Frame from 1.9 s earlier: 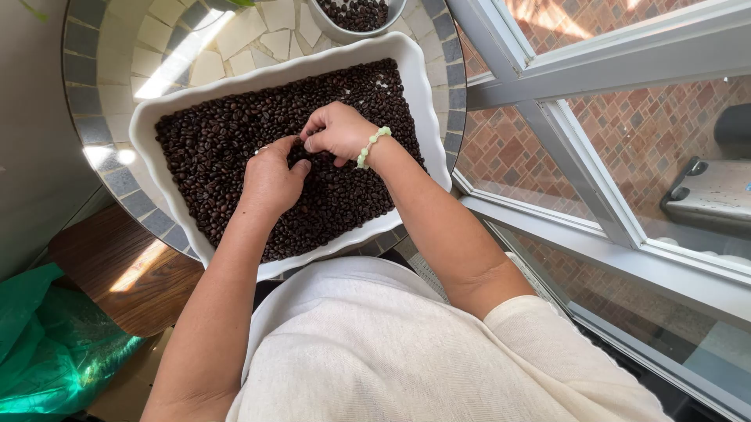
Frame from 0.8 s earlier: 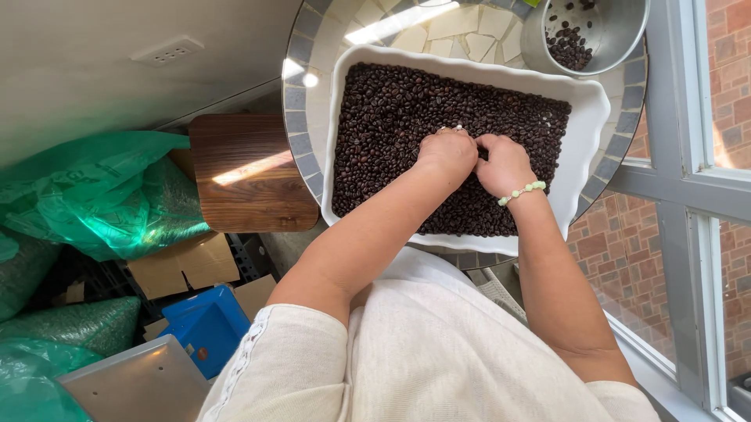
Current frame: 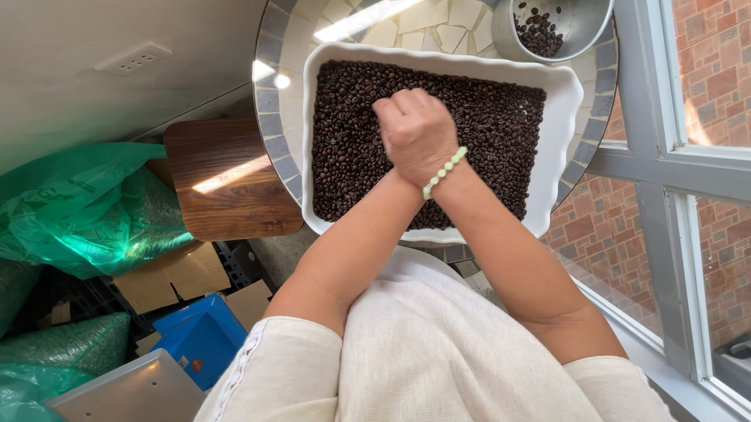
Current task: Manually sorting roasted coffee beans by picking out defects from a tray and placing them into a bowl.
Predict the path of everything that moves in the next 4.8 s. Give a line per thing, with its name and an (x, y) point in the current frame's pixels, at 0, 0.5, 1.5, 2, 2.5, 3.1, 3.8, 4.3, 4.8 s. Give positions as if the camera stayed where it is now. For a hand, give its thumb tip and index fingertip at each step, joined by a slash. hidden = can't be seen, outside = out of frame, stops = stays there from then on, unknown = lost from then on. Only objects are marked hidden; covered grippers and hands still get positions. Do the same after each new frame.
left hand: (438, 142)/(435, 138) (434, 144)/(432, 136) (424, 108)/(429, 142) (420, 102)/(434, 142) (420, 105)/(437, 143) (414, 120)/(409, 129) (417, 115)/(411, 127) (365, 129)/(354, 128) (369, 121)/(367, 133)
right hand: (383, 110)/(381, 111) (442, 123)/(437, 121) (435, 141)/(429, 139) (435, 146)/(426, 140) (437, 149)/(429, 138) (467, 179)/(462, 151) (441, 179)/(437, 145) (462, 203)/(481, 163) (433, 195)/(457, 150)

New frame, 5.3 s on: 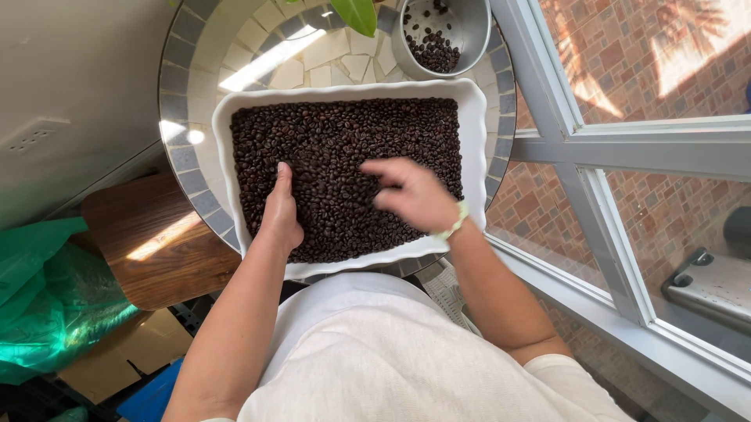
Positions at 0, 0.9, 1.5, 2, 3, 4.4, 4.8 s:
left hand: (286, 152)/(292, 169) (283, 148)/(291, 164) (284, 134)/(296, 154) (285, 139)/(293, 160) (286, 141)/(298, 158) (286, 176)/(287, 189) (290, 166)/(298, 175)
right hand: (380, 199)/(363, 166) (400, 182)/(397, 149) (337, 225)/(323, 175) (426, 221)/(436, 177) (388, 198)/(383, 171) (400, 228)/(415, 183) (395, 219)/(402, 179)

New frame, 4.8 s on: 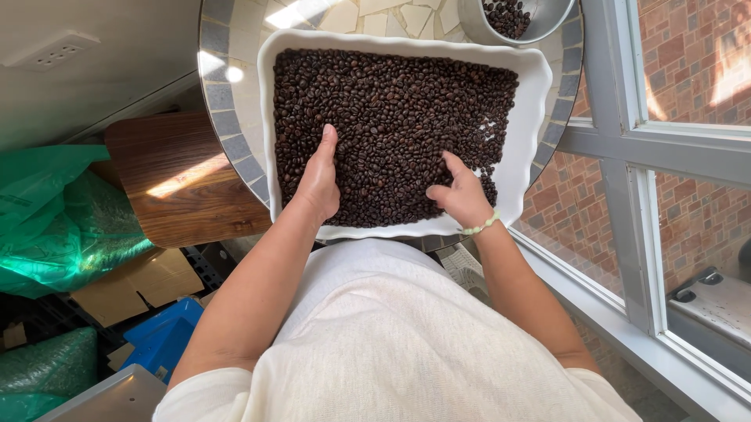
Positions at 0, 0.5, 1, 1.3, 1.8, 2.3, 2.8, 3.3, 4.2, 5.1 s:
left hand: (333, 118)/(335, 130) (333, 140)/(335, 131) (343, 167)/(345, 165) (347, 143)/(345, 154) (349, 117)/(348, 137) (342, 120)/(343, 140) (342, 117)/(343, 137) (351, 99)/(352, 123) (350, 112)/(399, 123) (344, 150)/(336, 157)
right hand: (427, 192)/(439, 151) (402, 195)/(401, 186) (429, 202)/(430, 180) (414, 207)/(428, 170) (405, 195)/(409, 153) (415, 193)/(417, 157) (414, 180)/(423, 137) (407, 187)/(403, 137) (418, 225)/(396, 225) (438, 207)/(458, 166)

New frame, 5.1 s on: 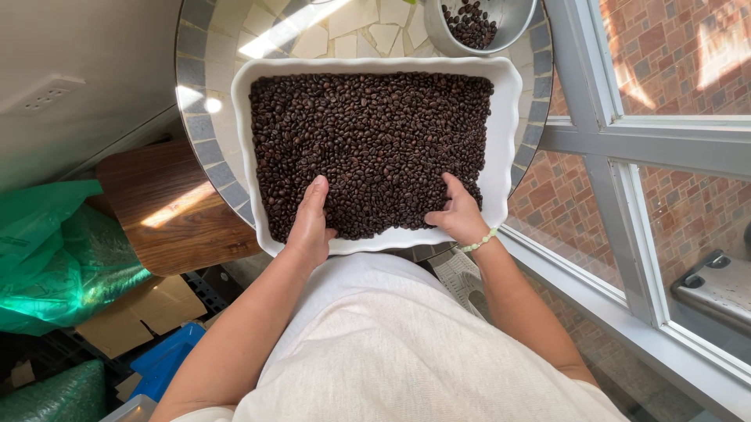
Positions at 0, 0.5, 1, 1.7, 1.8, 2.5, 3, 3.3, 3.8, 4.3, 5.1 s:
pile of roasted coffee beans: (370, 152) (370, 153) (368, 151) (359, 178) (359, 178) (359, 178) (367, 136) (365, 137) (370, 136) (368, 138) (369, 144)
single dark coffee bean: hidden hidden (386, 152) (391, 165) (392, 189) hidden hidden hidden hidden hidden hidden
left hand: (322, 171)/(319, 177) (320, 149)/(324, 162) (326, 154)/(326, 155) (315, 178)/(319, 188) (303, 234)/(311, 239) (310, 164)/(310, 179) (326, 125)/(326, 141) (323, 122)/(323, 140) (342, 138)/(327, 139) (322, 110)/(324, 116) (346, 103)/(344, 119)
right hand: (427, 217)/(443, 174) (389, 213)/(414, 166) (393, 153)/(385, 143) (391, 168)/(390, 171) (394, 188)/(392, 193) (436, 44)/(438, 54) (453, 98)/(451, 68) (404, 131)/(400, 104) (411, 168)/(410, 133) (439, 119)/(430, 107) (413, 129)/(403, 123)

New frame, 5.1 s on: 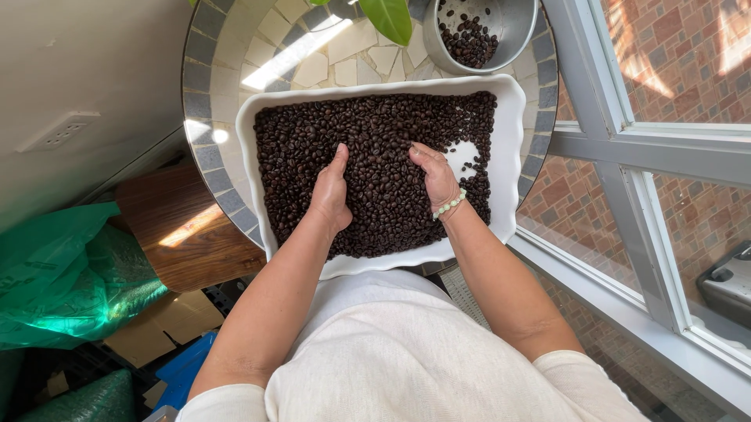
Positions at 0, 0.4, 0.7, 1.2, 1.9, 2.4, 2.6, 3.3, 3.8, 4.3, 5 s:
single dark coffee bean: hidden hidden hidden hidden (404, 161) (477, 55) hidden hidden hidden hidden hidden
left hand: (347, 141)/(347, 150) (345, 135)/(348, 145) (342, 135)/(346, 144) (341, 133)/(343, 142) (339, 136)/(343, 146) (336, 168)/(341, 153) (330, 175)/(331, 156) (320, 172)/(319, 170) (336, 159)/(335, 161) (330, 155)/(330, 167) (341, 143)/(348, 162)
right hand: (417, 151)/(407, 145) (408, 153)/(402, 144) (404, 159)/(399, 139) (397, 160)/(396, 148) (408, 160)/(406, 161) (477, 56)/(478, 49) (478, 76)/(470, 72) (430, 201)/(435, 161) (398, 206)/(392, 161) (445, 198)/(442, 163) (419, 215)/(425, 176)

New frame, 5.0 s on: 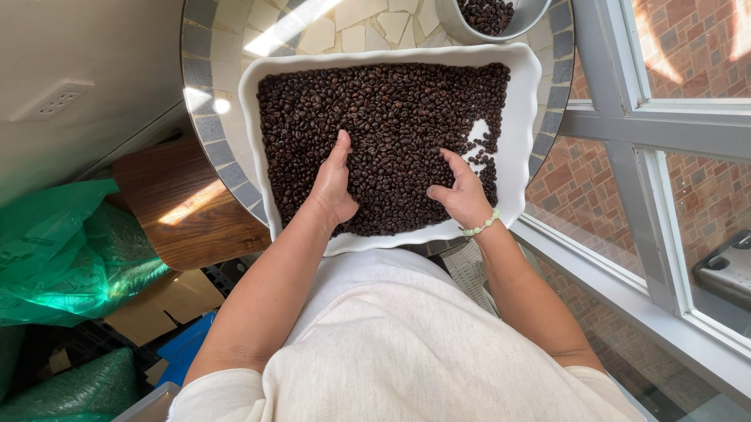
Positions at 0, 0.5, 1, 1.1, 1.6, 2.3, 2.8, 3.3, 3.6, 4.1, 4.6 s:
single dark coffee bean: hidden (377, 187) (379, 183) (382, 182) (447, 121) hidden hidden hidden hidden hidden hidden
left hand: (350, 112)/(355, 136) (348, 107)/(359, 137) (341, 129)/(360, 147) (341, 130)/(360, 148) (337, 126)/(368, 143) (334, 134)/(359, 143) (345, 154)/(340, 155) (342, 128)/(343, 141) (340, 126)/(342, 142) stops
right hand: (426, 193)/(432, 153) (379, 189)/(379, 179) (382, 181)/(385, 182) (385, 179)/(387, 181) (452, 111)/(449, 110) (472, 101)/(466, 86) (421, 199)/(446, 156) (402, 191)/(435, 142) (422, 192)/(436, 147) (430, 182)/(434, 146) (427, 184)/(428, 148)

